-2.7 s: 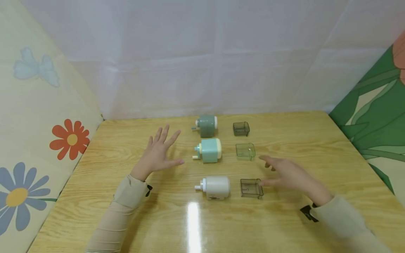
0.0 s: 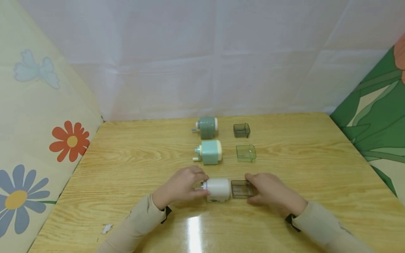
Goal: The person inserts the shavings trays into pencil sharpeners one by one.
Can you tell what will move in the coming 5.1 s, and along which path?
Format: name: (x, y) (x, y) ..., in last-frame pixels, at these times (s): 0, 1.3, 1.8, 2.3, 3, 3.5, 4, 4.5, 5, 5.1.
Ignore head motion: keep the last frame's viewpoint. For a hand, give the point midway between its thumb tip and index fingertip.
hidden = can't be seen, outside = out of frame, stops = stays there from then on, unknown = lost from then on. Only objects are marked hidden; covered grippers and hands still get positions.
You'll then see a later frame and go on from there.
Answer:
clear smoky gray shavings tray: (242, 189) (236, 189) (236, 189) (236, 189) (236, 190) (237, 192) (235, 191) stops
right hand: (256, 194) (248, 194) (249, 194) (249, 194) (248, 195) (248, 197) (246, 197) (241, 197) stops

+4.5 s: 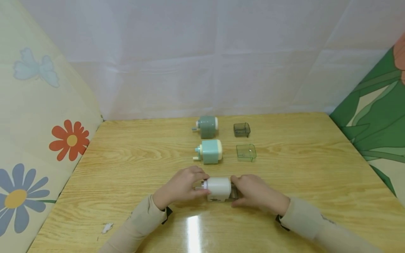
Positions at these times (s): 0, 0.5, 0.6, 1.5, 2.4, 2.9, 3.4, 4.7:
left hand: (218, 187) (218, 187) (218, 187) (219, 187) (219, 186) (219, 178) (219, 178) (213, 147)
right hand: (241, 196) (240, 196) (241, 196) (239, 196) (233, 195) (243, 174) (255, 153) (259, 152)

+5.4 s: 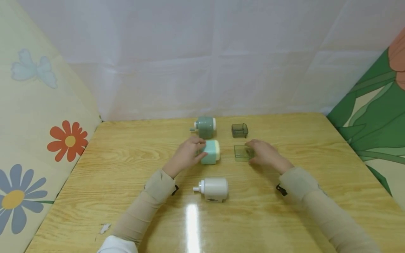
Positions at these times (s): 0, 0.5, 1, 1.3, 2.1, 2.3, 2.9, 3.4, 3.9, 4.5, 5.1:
clear light green shavings tray: (244, 153) (245, 153) (241, 154) (238, 154) (231, 154) (229, 155) (225, 155) (224, 155) (222, 155) (223, 154) hidden
right hand: (256, 153) (256, 153) (253, 154) (250, 154) (241, 155) (239, 155) (235, 155) (230, 155) (229, 154) (227, 154) (222, 153)

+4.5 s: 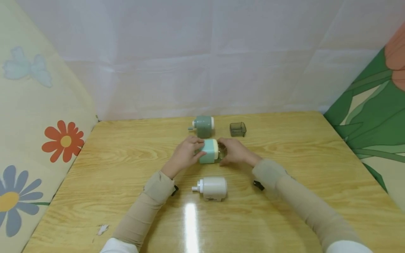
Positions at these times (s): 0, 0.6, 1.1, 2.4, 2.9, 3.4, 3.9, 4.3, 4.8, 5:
small dark translucent shavings tray: (238, 129) (238, 129) (238, 129) (238, 129) (238, 129) (238, 129) (233, 130) (229, 130) (224, 130) (221, 130)
left hand: (214, 149) (215, 149) (215, 149) (204, 132) (208, 120) (213, 119) stops
right hand: (226, 153) (220, 152) (221, 152) (251, 127) (252, 129) (251, 129) (246, 129) (242, 129) (236, 130) (233, 130)

